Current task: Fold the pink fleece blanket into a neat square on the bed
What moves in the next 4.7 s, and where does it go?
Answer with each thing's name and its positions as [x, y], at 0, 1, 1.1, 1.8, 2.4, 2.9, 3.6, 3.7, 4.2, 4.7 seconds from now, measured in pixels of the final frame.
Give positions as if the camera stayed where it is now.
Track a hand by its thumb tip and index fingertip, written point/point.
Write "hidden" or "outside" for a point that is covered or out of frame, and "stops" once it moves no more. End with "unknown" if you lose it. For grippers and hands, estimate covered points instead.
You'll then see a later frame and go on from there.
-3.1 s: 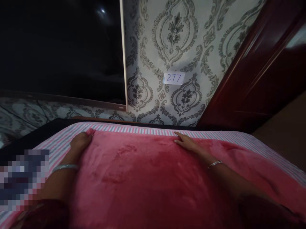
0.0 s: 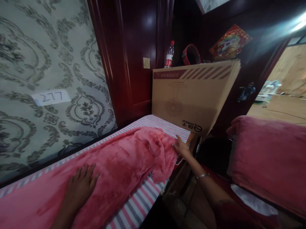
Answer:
pink fleece blanket: [98, 181] [50, 225] [57, 225] [50, 227] outside outside outside outside outside outside
left hand: [93, 176]/[93, 167] [109, 187]/[106, 179] [114, 183]/[110, 179] [98, 172]/[102, 170] [67, 178]/[64, 177] [60, 188]/[55, 190] [72, 186]/[53, 179] [68, 197]/[60, 192] outside/[94, 222] outside
right hand: [172, 144]/[175, 136] [131, 174]/[123, 175] [148, 154]/[143, 154] [134, 137]/[132, 139] [148, 149]/[143, 149] [138, 169]/[139, 172] [131, 147]/[133, 149] [128, 158]/[127, 156] [119, 141]/[116, 142] outside

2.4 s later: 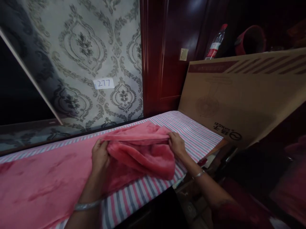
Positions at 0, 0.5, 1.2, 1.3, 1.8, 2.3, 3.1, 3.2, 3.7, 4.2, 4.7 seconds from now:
pink fleece blanket: [98, 170] [92, 175] [94, 170] [91, 172] [94, 174] [95, 176] [95, 176] [95, 176] [96, 175] [101, 169] [99, 173]
left hand: [111, 139]/[109, 138] [106, 145]/[103, 145] [113, 146]/[102, 138] [110, 152]/[106, 147] [124, 180]/[123, 175] [124, 191]/[126, 186] [121, 187]/[127, 186] [122, 187]/[128, 185] [115, 185]/[121, 177] [113, 160]/[114, 157] [101, 155]/[101, 146]
right hand: [170, 139]/[165, 137] [160, 150]/[161, 153] [159, 130]/[159, 132] [155, 138]/[154, 137] [149, 123]/[146, 123] [134, 195]/[124, 184] [134, 218]/[126, 205] [138, 209]/[128, 200] [147, 198]/[133, 191] [156, 199]/[143, 192] [154, 206]/[140, 199]

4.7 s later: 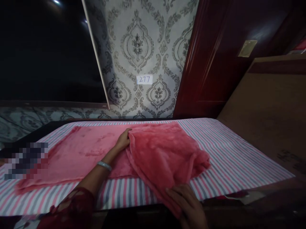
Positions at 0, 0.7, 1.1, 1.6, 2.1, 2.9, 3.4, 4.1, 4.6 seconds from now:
pink fleece blanket: [131, 153] [125, 156] [123, 153] [185, 134] [195, 142] [187, 144] [175, 145] [179, 134] [183, 134]
left hand: [133, 138]/[134, 131] [123, 139]/[125, 136] [124, 133]/[127, 127] [198, 79]/[201, 72] [218, 102]/[219, 99] [186, 117]/[184, 119] [177, 118]/[176, 120] [210, 164]/[218, 162] [202, 162]/[211, 163]
right hand: [179, 205]/[166, 191] [148, 218]/[142, 207] [178, 195]/[163, 184] outside/[303, 102] [275, 137]/[274, 139] [274, 148]/[275, 149] unknown

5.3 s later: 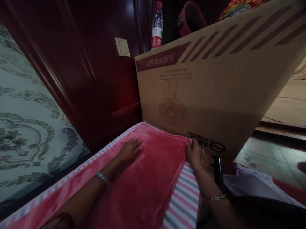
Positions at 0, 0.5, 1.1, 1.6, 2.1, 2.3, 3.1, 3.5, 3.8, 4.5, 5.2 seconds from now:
pink fleece blanket: [127, 188] [143, 178] [140, 178] [136, 183] [143, 177] [144, 178] [80, 227] outside outside outside [94, 214]
left hand: [140, 146]/[141, 141] [142, 125]/[140, 127] [138, 126]/[136, 129] [136, 128]/[134, 129] [141, 123]/[144, 122] [143, 126]/[144, 124] outside/[167, 199] outside outside outside [41, 203]/[46, 211]
right hand: [188, 143]/[188, 140] [190, 143]/[187, 136] [190, 141]/[189, 138] [190, 142]/[190, 139] [192, 142]/[188, 137] [191, 143]/[189, 139] [192, 145]/[191, 141] [190, 145]/[190, 139] [190, 146]/[189, 138] [148, 163]/[147, 150] [142, 132]/[141, 126]

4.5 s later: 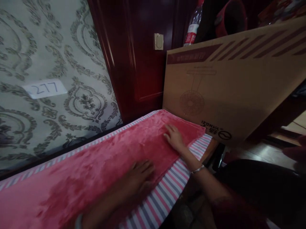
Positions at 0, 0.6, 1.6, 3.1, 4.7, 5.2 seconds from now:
pink fleece blanket: [108, 169] [130, 154] [133, 160] [131, 164] stops
left hand: [148, 183]/[155, 168] [104, 139]/[105, 145] unknown
right hand: [166, 133]/[166, 126] [162, 115]/[161, 111] [165, 113]/[165, 112] [178, 125]/[178, 120] unknown

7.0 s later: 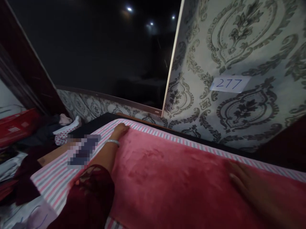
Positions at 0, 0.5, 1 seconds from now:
pink fleece blanket: [210, 188] [216, 196] [221, 215]
left hand: [130, 126]/[127, 125] [128, 126]/[125, 126] [155, 133]/[152, 126]

